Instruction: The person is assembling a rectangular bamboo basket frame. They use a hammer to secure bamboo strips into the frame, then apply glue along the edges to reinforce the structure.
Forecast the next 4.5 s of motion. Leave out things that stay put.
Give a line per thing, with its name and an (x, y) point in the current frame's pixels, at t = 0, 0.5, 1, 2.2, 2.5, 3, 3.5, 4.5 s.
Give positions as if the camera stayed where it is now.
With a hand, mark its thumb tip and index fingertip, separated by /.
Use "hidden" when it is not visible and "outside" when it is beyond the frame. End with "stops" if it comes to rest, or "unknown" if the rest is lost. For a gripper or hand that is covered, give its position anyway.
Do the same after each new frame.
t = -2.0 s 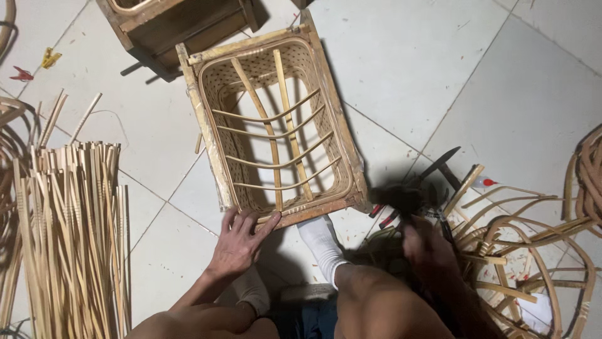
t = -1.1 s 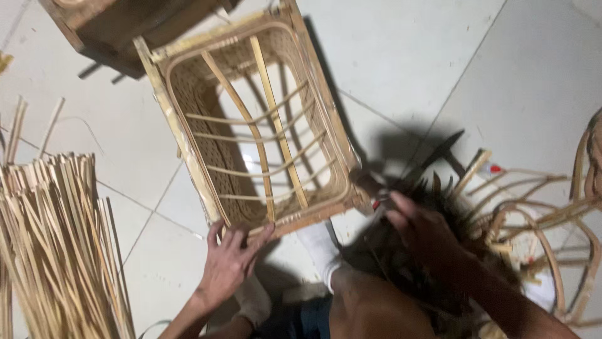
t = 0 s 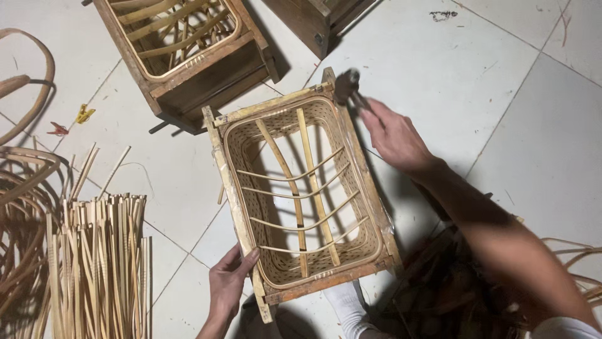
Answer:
woven bamboo basket in wooden frame: (299, 191) (305, 195) (306, 193) (308, 177) (312, 181) (309, 180) (310, 174) (304, 186)
ball-peen hammer: (376, 127) (345, 119) (301, 130) (282, 220) (279, 198) (262, 187) (306, 272) (259, 136)
left hand: (256, 254)/(249, 240) (259, 255)/(252, 241) (263, 255)/(256, 240) (277, 281)/(265, 254) (278, 275)/(267, 255) (289, 294)/(259, 260) (290, 301)/(267, 266) (292, 292)/(309, 270)
right hand: (371, 116)/(363, 106) (331, 102)/(324, 103) (285, 122)/(279, 115) (274, 230)/(264, 206) (269, 197)/(262, 180) (259, 190)/(249, 174) (305, 287)/(287, 259) (247, 128)/(247, 131)

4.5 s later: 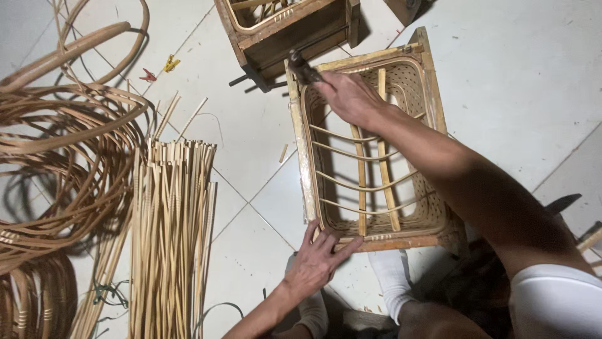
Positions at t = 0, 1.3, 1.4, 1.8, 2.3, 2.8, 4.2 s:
woven bamboo basket in wooden frame: (369, 151) (351, 149) (359, 148) (349, 140) (358, 146) (366, 150) (374, 133)
ball-peen hammer: (331, 91) (402, 278) (394, 276) (456, 269) (462, 209) (478, 149) (337, 140)
left hand: (340, 252)/(362, 234) (322, 263)/(325, 235) (329, 264)/(308, 227) (318, 258)/(338, 237) (306, 227)/(301, 203) (312, 198)/(303, 176) (325, 212)/(320, 199)
right hand: (321, 81)/(319, 85) (396, 288)/(392, 259) (382, 286)/(375, 253) (441, 275)/(441, 249) (459, 206)/(452, 191) (477, 143)/(471, 125) (326, 143)/(319, 131)

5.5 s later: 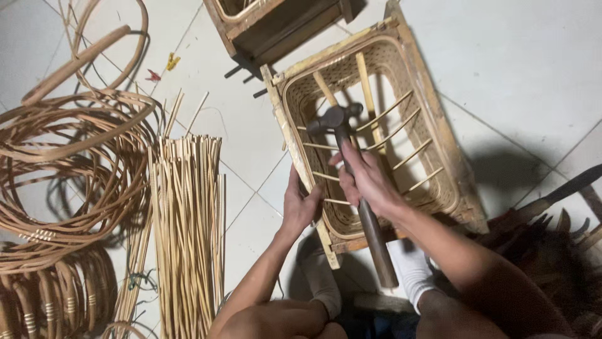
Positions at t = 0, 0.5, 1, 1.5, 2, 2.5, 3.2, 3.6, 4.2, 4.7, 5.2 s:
woven bamboo basket in wooden frame: (369, 139) (359, 136) (356, 140) (347, 138) (344, 139) (345, 150) (362, 135) (334, 125) (331, 119) (343, 114) (306, 150)
ball-peen hammer: (357, 184) (343, 109) (365, 54) (416, 31) (457, 76) (469, 156) (496, 166) (496, 166) (496, 166) (493, 153) (482, 208)
left hand: (321, 184)/(302, 155) (321, 184)/(299, 153) (314, 172)/(290, 143) (294, 144)/(292, 130) (281, 113)/(269, 91) (279, 109)/(251, 86) (311, 178)/(301, 159) (280, 154)/(277, 142) (277, 180)/(254, 158) (282, 175)/(270, 172) (274, 202)/(272, 196)
right hand: (346, 144)/(331, 166) (330, 94)/(329, 109) (355, 53)/(354, 67) (402, 26)/(400, 36) (438, 75)/(434, 70) (454, 150)/(464, 149) (450, 177)/(442, 164) (395, 192)/(403, 168) (436, 147)/(440, 135) (463, 126)/(477, 131) (457, 192)/(459, 198)

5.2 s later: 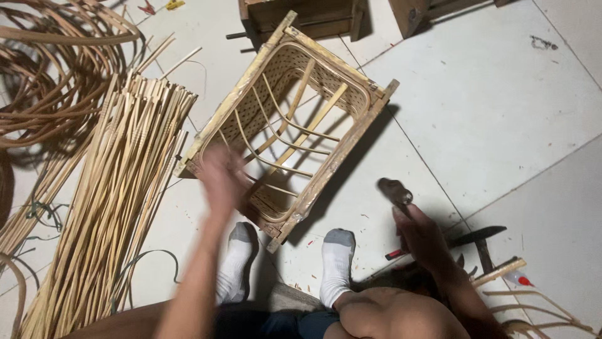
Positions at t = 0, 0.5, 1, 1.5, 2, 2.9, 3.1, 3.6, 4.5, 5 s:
woven bamboo basket in wooden frame: (287, 130) (274, 127) (269, 135) (278, 140) (268, 152) (300, 151) (291, 160) (292, 155) (305, 138) (282, 143)
ball-peen hammer: (414, 224) (343, 198) (338, 211) (371, 209) (337, 221) (333, 131) (284, 107) (262, 113) (279, 147) (397, 234)
left hand: (239, 165)/(239, 159) (289, 222)/(287, 199) (272, 239)/(272, 213) (278, 238)/(278, 212) (281, 247)/(274, 223) (244, 119)/(229, 100) (245, 128)/(232, 111) (189, 112)/(199, 132) (169, 102)/(191, 115) (212, 145)/(208, 128)
right hand: (398, 213)/(397, 220) (334, 188)/(333, 170) (334, 213)/(328, 196) (362, 207)/(363, 194) (319, 220)/(313, 196) (319, 127)/(314, 127) (266, 99)/(263, 96) (240, 97)/(240, 92) (258, 136)/(256, 124) (393, 216)/(401, 210)

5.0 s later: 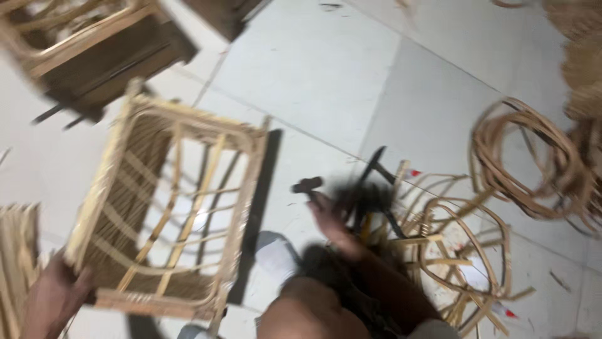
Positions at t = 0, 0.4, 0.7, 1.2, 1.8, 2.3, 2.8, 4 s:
woven bamboo basket in wooden frame: (171, 207) (167, 206) (182, 215) (180, 198) (148, 191) (148, 194) (162, 185) (150, 189)
ball-peen hammer: (322, 212) (308, 199) stops
red and black pliers: (355, 210) (355, 210) (355, 210) (355, 210) (355, 210) (336, 219) (338, 195) (203, 258)
left hand: (91, 267)/(74, 252) (109, 254)/(89, 244) (117, 274)/(91, 275) (167, 272)/(147, 281) (134, 295)/(139, 292) (130, 297)/(129, 289) (157, 288)/(146, 279) (156, 306)/(141, 292)
right hand: (308, 203)/(311, 193) (302, 194)/(307, 179) (256, 255)/(266, 210) (215, 174)/(225, 136) (337, 229)/(339, 223) (326, 236)/(337, 223) (314, 240)/(313, 226) (207, 286)/(212, 278)

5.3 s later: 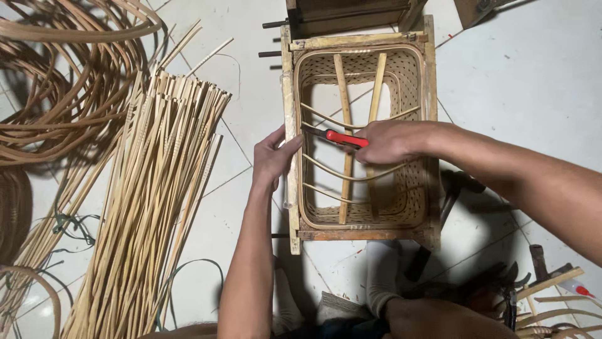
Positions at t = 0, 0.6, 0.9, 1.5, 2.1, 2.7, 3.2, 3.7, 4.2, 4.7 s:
woven bamboo basket in wooden frame: (360, 137) (362, 140) (368, 142) (354, 152) (351, 154) (350, 156) (352, 162) (349, 163) (344, 161) (356, 155)
red and black pliers: (340, 139) (336, 141) (339, 145) (471, 194) (320, 73) (479, 99) (455, 130) (466, 114) stops
flat bamboo strip: (372, 127) (372, 127) (372, 127) (372, 127) (372, 127) (372, 127) (372, 127) (381, 158) (410, 163) (421, 156)
left hand: (301, 140)/(291, 126) (307, 142)/(297, 125) (307, 143)/(297, 128) (307, 90)/(282, 80) (294, 101)/(278, 99) (348, 80)/(360, 61) (359, 80)/(364, 67) (353, 85)/(364, 66) (344, 90)/(367, 69) (320, 78)/(324, 73)
right hand: (358, 161)/(372, 168) (353, 161)/(364, 169) (353, 161)/(370, 173) (467, 219)/(459, 212) (332, 96)/(342, 109) (469, 136)/(450, 120) (444, 141)/(454, 144) (362, 95)/(368, 93) (366, 88)/(366, 87) (368, 98)/(368, 92)

